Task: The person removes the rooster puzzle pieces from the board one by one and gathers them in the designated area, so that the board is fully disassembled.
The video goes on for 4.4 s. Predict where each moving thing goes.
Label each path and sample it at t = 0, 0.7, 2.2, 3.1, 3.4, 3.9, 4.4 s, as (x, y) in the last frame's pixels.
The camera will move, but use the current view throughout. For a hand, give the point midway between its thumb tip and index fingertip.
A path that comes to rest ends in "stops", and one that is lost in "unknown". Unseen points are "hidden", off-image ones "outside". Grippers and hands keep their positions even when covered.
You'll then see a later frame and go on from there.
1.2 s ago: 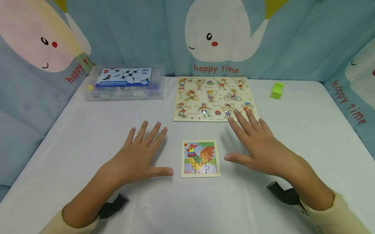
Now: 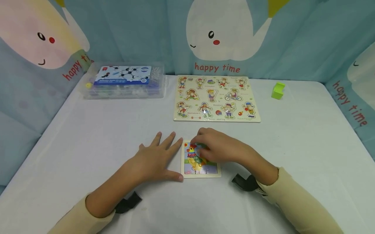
rooster head puzzle piece with sun: (189, 148) (190, 148) (190, 147) (190, 147) (190, 147) (198, 144) (217, 146)
right hand: (191, 150) (193, 147) (191, 146) (189, 144) (189, 143) (198, 141) (218, 142)

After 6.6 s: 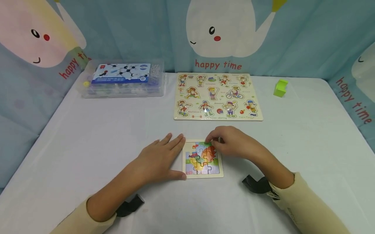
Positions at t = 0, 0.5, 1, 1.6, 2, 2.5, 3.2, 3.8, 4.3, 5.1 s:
blue puzzle piece with red comb tip: (201, 147) (201, 147) (199, 147) (200, 147) (200, 146) (200, 146) (203, 144) (218, 144) (236, 143) (245, 143)
right hand: (207, 144) (199, 150) (199, 146) (200, 149) (200, 145) (199, 143) (203, 142) (217, 140) (236, 140) (244, 141)

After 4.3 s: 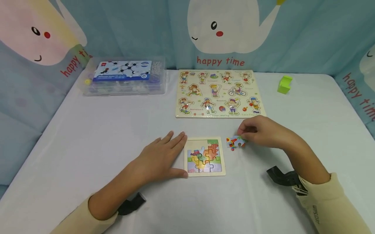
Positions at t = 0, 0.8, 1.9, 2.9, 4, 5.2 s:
blue puzzle piece with red comb tip: (238, 141) (248, 142) hidden hidden hidden hidden
right hand: (239, 138) (247, 139) (237, 143) (224, 143) (211, 148) (214, 142)

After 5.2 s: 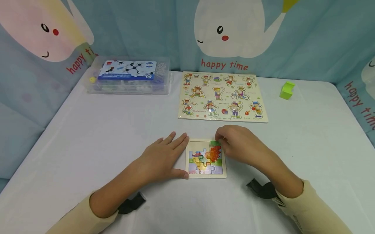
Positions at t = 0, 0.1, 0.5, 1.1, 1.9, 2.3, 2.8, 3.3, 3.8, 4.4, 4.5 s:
green and orange tail puzzle piece: (214, 147) (214, 147) (214, 147) (216, 145) (246, 141) (259, 139) (273, 143) stops
right hand: (216, 144) (215, 144) (214, 145) (216, 142) (246, 139) (258, 135) (271, 140) (271, 141) (262, 139) (208, 153) (201, 154)

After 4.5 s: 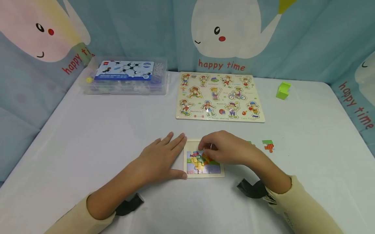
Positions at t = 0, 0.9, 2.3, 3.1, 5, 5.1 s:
blue and green puzzle piece with purple neck: (193, 157) (192, 157) (194, 157) (213, 154) (233, 160) (231, 163)
right hand: (199, 154) (195, 154) (195, 155) (216, 151) (230, 156) (227, 155)

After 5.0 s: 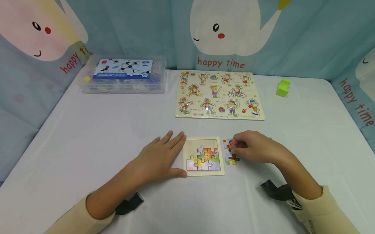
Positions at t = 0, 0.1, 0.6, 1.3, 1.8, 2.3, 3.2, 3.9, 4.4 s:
multicolored rooster body puzzle piece: (203, 155) (203, 155) (203, 155) (202, 155) (202, 155) (202, 156) (210, 153) (237, 154) (249, 159)
right hand: (230, 154) (227, 153) (203, 153) (202, 152) (202, 153) (202, 155) (210, 151) (239, 153) (249, 158)

